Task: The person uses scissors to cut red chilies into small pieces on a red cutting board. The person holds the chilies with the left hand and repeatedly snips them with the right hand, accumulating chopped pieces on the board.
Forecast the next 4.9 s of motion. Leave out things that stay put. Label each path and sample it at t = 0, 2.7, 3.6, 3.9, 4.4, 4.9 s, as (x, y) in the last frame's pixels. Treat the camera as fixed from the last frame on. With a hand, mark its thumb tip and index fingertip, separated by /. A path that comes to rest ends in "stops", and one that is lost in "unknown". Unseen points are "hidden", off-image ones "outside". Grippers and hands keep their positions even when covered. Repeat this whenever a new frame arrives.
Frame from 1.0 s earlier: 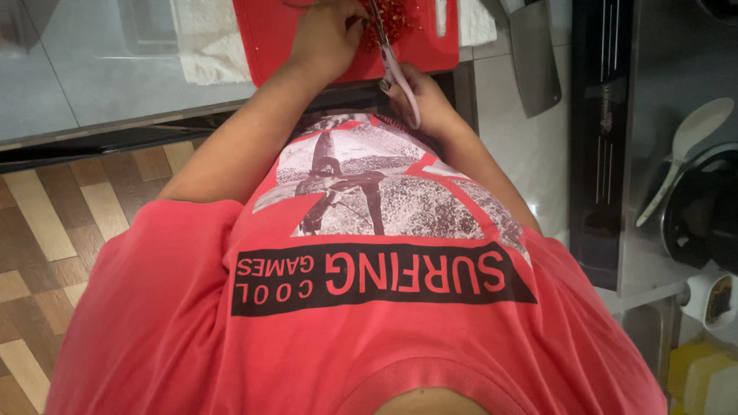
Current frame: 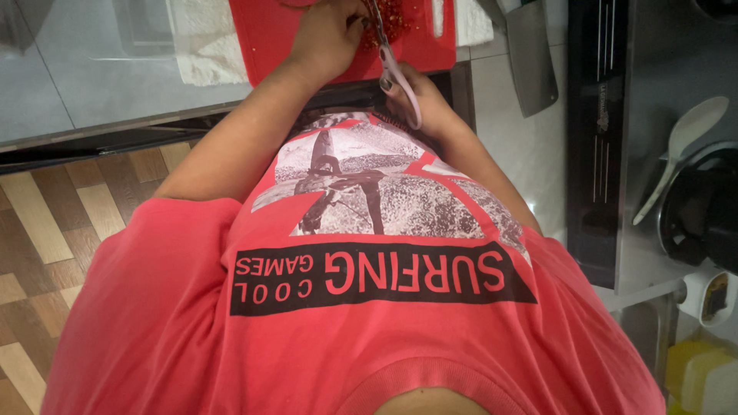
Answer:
pink-handled scissors: (387, 56) (398, 39) (394, 40) (394, 40) (392, 44) (390, 44)
left hand: (360, 24)/(363, 23) outside (335, 17)/(347, 9) (336, 24)/(336, 10) (332, 17)/(332, 12) (333, 23)/(334, 20)
right hand: (383, 85)/(383, 82) (393, 75)/(391, 61) (401, 78)/(387, 65) (396, 73)/(387, 64) (390, 70)/(387, 71) (391, 73)/(384, 71)

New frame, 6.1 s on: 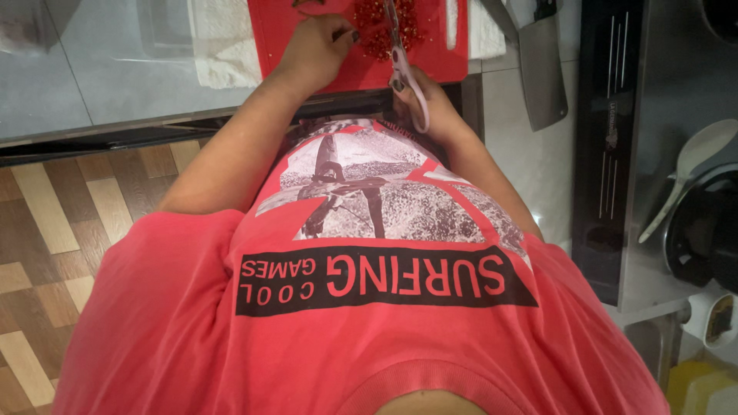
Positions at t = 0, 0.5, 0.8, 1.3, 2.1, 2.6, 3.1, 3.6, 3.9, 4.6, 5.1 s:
pink-handled scissors: (399, 58) (400, 58) (399, 63) (397, 60) (396, 60) (396, 62) (396, 66) (397, 64) (396, 63) (420, 57) (404, 61)
red chili pepper: (361, 32) (363, 34) (360, 31) (364, 32) (364, 30) (367, 30) (365, 28) (368, 25) (368, 26) (381, 37) (377, 25)
left hand: (351, 34)/(351, 32) (355, 41)/(355, 38) (352, 34)/(352, 30) (356, 39)/(355, 36) (357, 36)/(355, 34) (360, 36)/(357, 33) (358, 33)/(355, 33) (361, 32)/(359, 34) (362, 33)/(358, 37) (373, 42)/(374, 38) (366, 30)/(361, 30)
right hand: (395, 84)/(393, 82) (393, 87)/(393, 83) (394, 91)/(394, 88) (393, 91)/(392, 87) (392, 92)/(394, 88) (393, 94)/(395, 90) (394, 96)/(397, 95) (392, 96)/(395, 94) (392, 96)/(395, 93) (412, 82)/(412, 73) (399, 91)/(400, 85)

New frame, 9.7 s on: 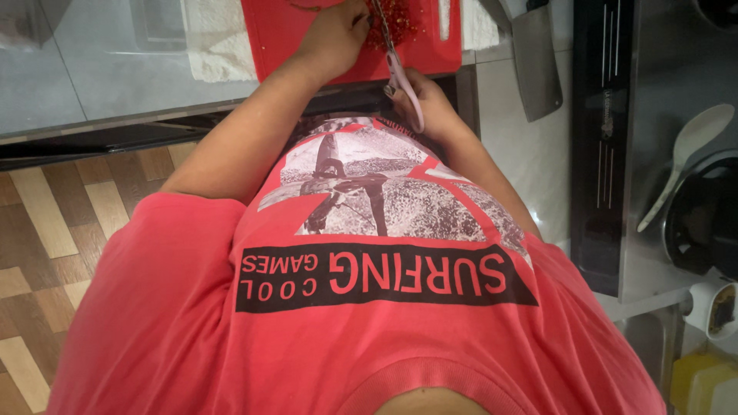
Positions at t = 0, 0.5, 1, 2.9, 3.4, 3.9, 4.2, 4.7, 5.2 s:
pink-handled scissors: (393, 60) (393, 62) (392, 63) (407, 42) (400, 35) (402, 38) (399, 46) stops
right hand: (388, 90)/(391, 87) (390, 91)/(391, 86) (386, 92)/(388, 90) (414, 79)/(429, 38) (408, 81)/(422, 38) (397, 78)/(408, 39) (389, 81)/(400, 36) (390, 84)/(399, 47) (398, 79)/(406, 45)

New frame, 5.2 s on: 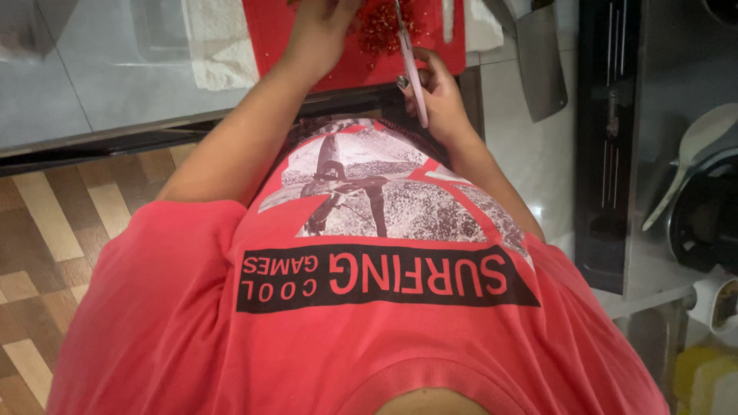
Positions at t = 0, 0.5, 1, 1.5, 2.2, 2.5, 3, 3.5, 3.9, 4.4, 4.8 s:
bunch of red chili peppers: (360, 5) (380, 11) (347, 5) (368, 6) (373, 17) (367, 8) (376, 20) (368, 10) (372, 15) (379, 19) (381, 21)
left hand: outside (375, 31)/(371, 2) outside/(356, 0) (367, 22)/(368, 5) (367, 28)/(365, 17) (361, 16)/(358, 5) (367, 28)/(366, 18) (364, 17)/(362, 7) (365, 23)/(365, 13) (370, 25)/(370, 15) (372, 27)/(371, 21)
right hand: (403, 85)/(411, 52) (403, 82)/(402, 60) (409, 93)/(416, 56) (405, 89)/(407, 54) (406, 84)/(403, 60) (408, 84)/(400, 69) (403, 81)/(399, 74) stops

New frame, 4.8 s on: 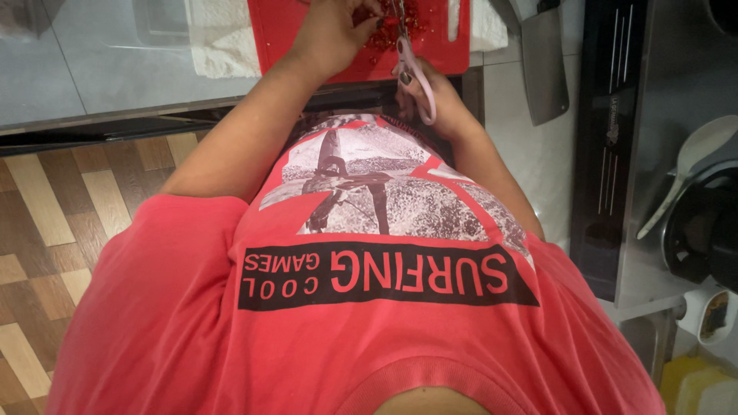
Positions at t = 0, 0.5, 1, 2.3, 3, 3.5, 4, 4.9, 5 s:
bunch of red chili peppers: (385, 16) (373, 4) (374, 7) (369, 5) (350, 1) (371, 4) stops
left hand: (376, 22)/(374, 16) (367, 6)/outside (372, 11)/(369, 3) (367, 10)/outside outside (373, 8)/outside (366, 9)/(363, 1) (369, 14)/(363, 11) (368, 12)/(362, 8)
right hand: (402, 77)/(397, 73) (402, 84)/(398, 78) (399, 83)/(397, 77) (397, 84)/(395, 77) (398, 82)/(398, 72) (397, 82)/(397, 71) (392, 86)/(395, 77) stops

